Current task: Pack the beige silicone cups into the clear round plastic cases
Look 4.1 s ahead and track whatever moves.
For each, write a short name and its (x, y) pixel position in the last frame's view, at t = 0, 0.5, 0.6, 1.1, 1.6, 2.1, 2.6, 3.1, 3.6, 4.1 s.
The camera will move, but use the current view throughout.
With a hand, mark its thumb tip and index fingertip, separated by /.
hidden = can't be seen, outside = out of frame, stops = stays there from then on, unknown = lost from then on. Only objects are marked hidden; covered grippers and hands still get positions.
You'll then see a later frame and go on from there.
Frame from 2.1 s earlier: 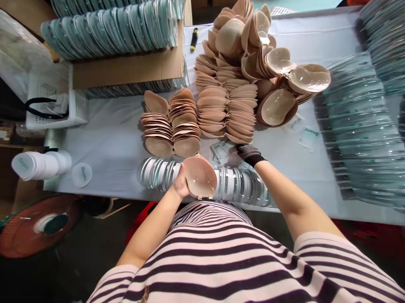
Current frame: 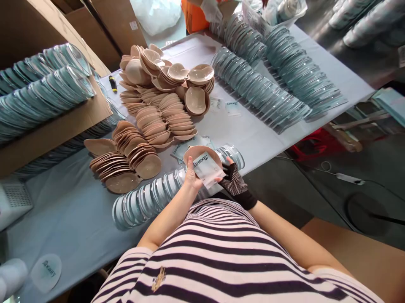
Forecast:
beige silicone cup pair: (202, 162) (197, 157) (198, 159) (207, 160) (218, 160) (245, 161) (254, 167) (238, 172) (235, 163) (236, 160)
clear printed sachet: (208, 168) (215, 156) (211, 158) (207, 161) (216, 165) (244, 166) hidden hidden hidden hidden
clear round plastic case: (238, 157) (238, 157) (238, 157) (238, 157) (238, 157) (238, 157) (238, 157) (230, 153) (233, 160) (235, 158)
left hand: (191, 154)/(206, 156) (178, 150)/(201, 145) (180, 150)/(204, 146) (199, 155)/(198, 151) (208, 157)/(206, 153) (239, 156)/(240, 148) (229, 163)/(238, 160) (230, 169)/(233, 164) (231, 170)/(231, 165) (232, 170)/(231, 166)
right hand: (216, 171)/(226, 152) (228, 158)/(227, 161) (223, 157)/(223, 159) (218, 158)/(220, 160) unknown

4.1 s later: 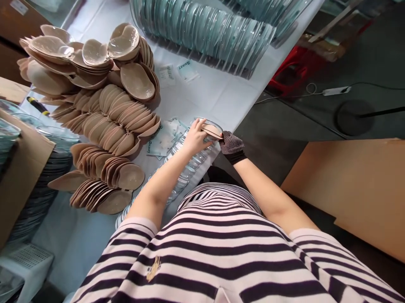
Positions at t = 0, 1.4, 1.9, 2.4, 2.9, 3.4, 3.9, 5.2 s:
beige silicone cup: (114, 202) (114, 202) (114, 202) (113, 204) (98, 227) (149, 235) (151, 230) (146, 232)
beige silicone cup: (131, 177) (131, 177) (131, 177) (129, 178) (99, 194) (171, 195) (177, 200) (170, 200)
clear round plastic case: (210, 130) (212, 127) (205, 124) stops
left hand: (212, 144)/(208, 141) (218, 138)/(212, 133) (155, 154)/(158, 152) (131, 181)/(127, 183) (109, 204)/(117, 207) (152, 207)/(158, 207) (157, 202)/(162, 204) (158, 206)/(164, 206)
right hand: (220, 137)/(220, 135) (214, 135)/(214, 139) (208, 129)/(219, 135) (134, 173)/(141, 171) (112, 195)/(93, 180) (160, 196)/(162, 196) (162, 196)/(166, 195) (158, 201)/(164, 198)

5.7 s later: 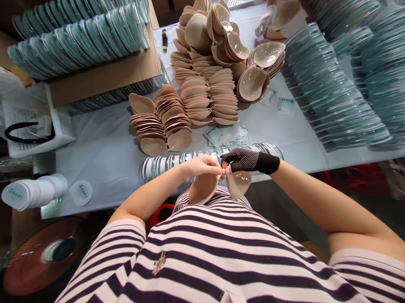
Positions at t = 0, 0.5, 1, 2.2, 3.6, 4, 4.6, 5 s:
beige silicone cup: (203, 189) (204, 185) hidden (196, 145) (260, 154) (291, 174) (274, 179) (264, 181)
beige silicone cup: (239, 183) (228, 159) (215, 164) (197, 145) (252, 152) (284, 171) (270, 177) (261, 179)
clear printed sachet: hidden hidden hidden (218, 136) (239, 158) (267, 176) hidden hidden
left hand: (224, 174)/(221, 179) (218, 166)/(219, 167) unknown
right hand: (224, 173)/(223, 174) (227, 163)/(226, 162) (220, 148)/(216, 136) (220, 137)/(216, 135) (245, 161)/(243, 156) (277, 181)/(271, 177) unknown

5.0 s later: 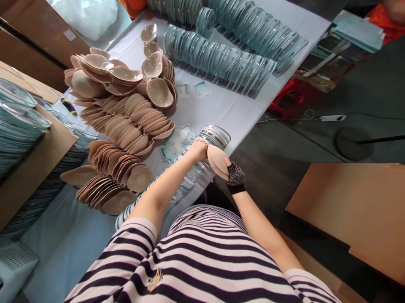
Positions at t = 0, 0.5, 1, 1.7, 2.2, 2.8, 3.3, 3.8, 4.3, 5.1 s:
beige silicone cup: (218, 162) (217, 159) (212, 151) hidden hidden hidden hidden hidden hidden hidden
beige silicone cup: (219, 161) (219, 156) (213, 149) hidden hidden hidden hidden hidden hidden hidden
beige silicone cup: (118, 203) (118, 203) (118, 203) (118, 203) (118, 203) (118, 203) (118, 203) (113, 203) (103, 204) (158, 235)
beige silicone cup: (139, 178) (139, 178) (139, 178) (139, 178) (139, 178) (139, 178) (139, 178) (140, 178) (113, 181) (195, 209)
left hand: (209, 156)/(209, 155) (211, 155)/(207, 132) (210, 156)/(205, 133) (213, 155)/(207, 134) (213, 156)/(207, 145) (213, 155)/(209, 154) (215, 147)/(215, 135) (136, 184)/(131, 189) (113, 193)/(117, 197) (171, 213)/(173, 214)
right hand: (225, 169)/(224, 158) (222, 165)/(223, 152) (219, 157)/(220, 155) (215, 152)/(215, 155) (212, 151)/(215, 154) (211, 157)/(214, 160) (216, 153)/(215, 146) (150, 171)/(153, 167) (129, 179)/(121, 162) (176, 203)/(174, 204)

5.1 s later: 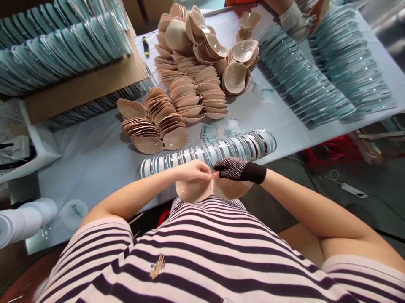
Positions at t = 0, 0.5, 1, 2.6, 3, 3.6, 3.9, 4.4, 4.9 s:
beige silicone cup: (194, 189) (194, 194) (189, 192) (203, 190) (200, 178) (204, 164) (194, 162) (194, 158) (200, 156)
beige silicone cup: (232, 187) (228, 195) (227, 184) (215, 166) (208, 150) (195, 137) (196, 132) (198, 123) (194, 145)
left hand: (211, 179)/(209, 181) (214, 182)/(208, 186) (211, 180)/(208, 184) (207, 166)/(211, 172) (204, 166)/(211, 163) (199, 165)/(204, 161) (192, 166)/(196, 162) (192, 161)/(197, 158) (197, 150)/(197, 149)
right hand: (216, 174)/(211, 175) (217, 180)/(216, 181) (218, 165)/(216, 167) (209, 167)/(203, 148) (209, 169)/(202, 160) (201, 146)/(194, 135) (199, 141)/(193, 139) (207, 116)/(208, 117) (203, 141)/(204, 133)

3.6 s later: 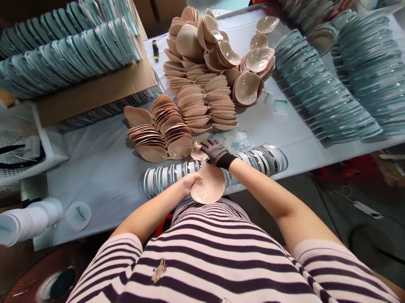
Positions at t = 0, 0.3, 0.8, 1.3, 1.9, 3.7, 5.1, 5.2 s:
beige silicone cup: (208, 184) (200, 182) (200, 178) (205, 177) (204, 165) (255, 179) (246, 173) (245, 172)
beige silicone cup: (200, 151) (202, 146) (207, 137) (199, 162) (203, 163) (256, 177) (248, 172) (246, 171)
clear printed sachet: hidden hidden hidden hidden (225, 144) (248, 186) hidden hidden
left hand: (203, 181)/(208, 176) (195, 182)/(199, 176) (196, 176)/(201, 172) (202, 167)/(202, 163) (184, 149)/(203, 153) (244, 176)/(243, 169) (241, 179)/(251, 154) (242, 179)/(253, 155)
right hand: (206, 159)/(200, 148) (204, 153)/(198, 150) (214, 128)/(215, 129) (208, 156)/(210, 147) (230, 137)/(229, 138) (257, 188)/(252, 181) (248, 182)/(247, 180) (248, 180)/(246, 179)

